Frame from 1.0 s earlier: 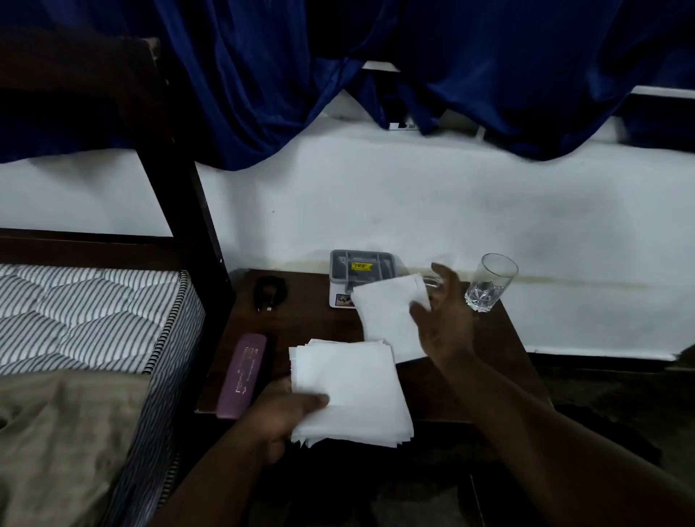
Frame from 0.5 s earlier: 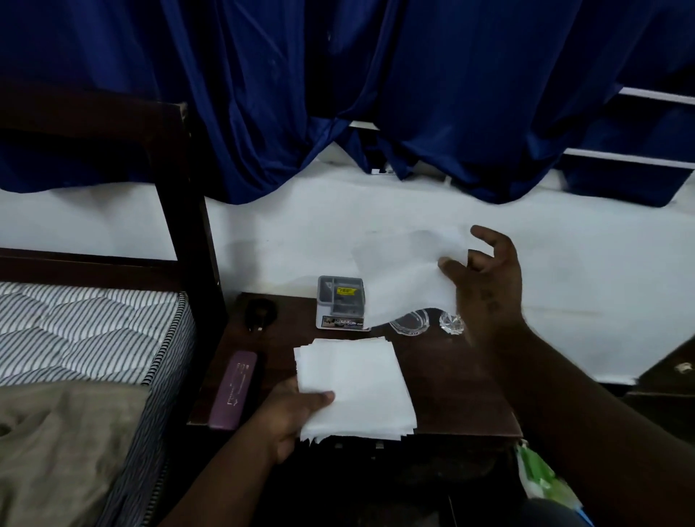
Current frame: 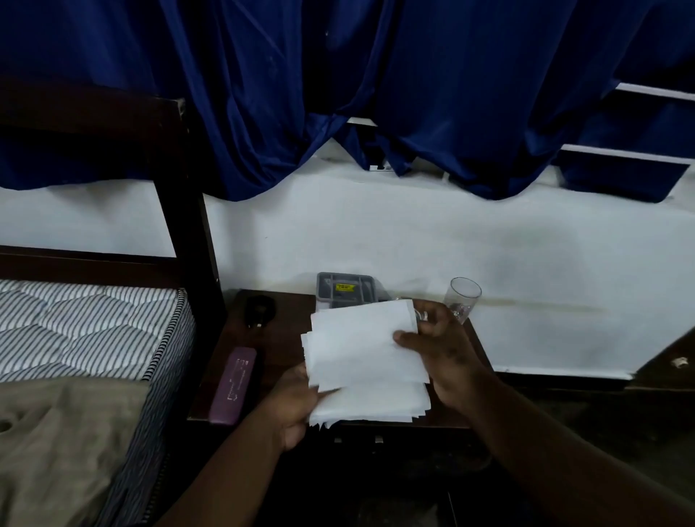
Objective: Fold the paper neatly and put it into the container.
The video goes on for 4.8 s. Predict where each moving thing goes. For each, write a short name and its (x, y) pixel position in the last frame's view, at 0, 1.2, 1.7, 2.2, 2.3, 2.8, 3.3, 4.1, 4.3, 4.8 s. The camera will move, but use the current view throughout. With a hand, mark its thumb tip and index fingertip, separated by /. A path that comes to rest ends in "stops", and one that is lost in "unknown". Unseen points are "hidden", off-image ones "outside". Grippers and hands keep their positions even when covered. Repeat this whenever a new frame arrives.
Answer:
stack of white paper napkins: (366, 400) (370, 386) (371, 392) (390, 395) (391, 394) (386, 387) (387, 355) (392, 271) (388, 268) (379, 272)
left hand: (343, 388)/(346, 373) (331, 344)/(357, 359) (357, 394)/(357, 378) (380, 368)/(383, 386) (381, 372)/(387, 385) (372, 368)/(361, 356) (367, 348)/(359, 335) (409, 328)/(378, 285) stops
right hand: (395, 341)/(408, 310) (395, 383)/(388, 367) (393, 392)/(396, 373) (391, 362)/(394, 385) (380, 373)/(390, 382) (390, 389)/(379, 365) (396, 362)/(409, 346) (407, 275)/(413, 260) (399, 273)/(405, 257) (388, 276)/(392, 257)

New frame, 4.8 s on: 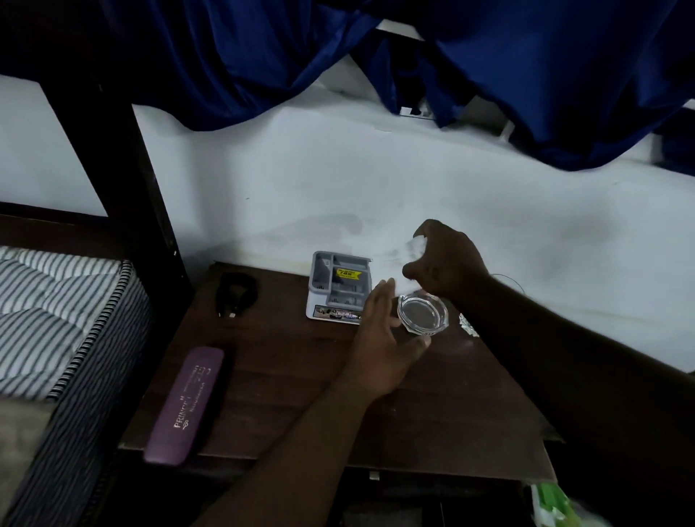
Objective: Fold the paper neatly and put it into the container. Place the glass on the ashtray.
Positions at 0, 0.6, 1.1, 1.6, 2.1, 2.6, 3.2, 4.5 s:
clear drinking glass: (489, 308) (489, 308) (489, 308) (489, 308) (489, 308) (504, 304) (510, 292) (442, 294)
left hand: (428, 341)/(391, 281) (417, 329)/(379, 279) (412, 328)/(377, 279) (400, 324)/(396, 284) (467, 342)/(464, 306) (486, 322)/(475, 285) (490, 319)/(494, 277) (416, 322)/(417, 278)
right hand: (410, 271)/(417, 244) (381, 271)/(385, 262) (375, 265)/(389, 258) (412, 223)/(442, 238) (498, 291)/(520, 272) (492, 321)/(520, 287) (497, 297)/(523, 271) (435, 299)/(456, 272)

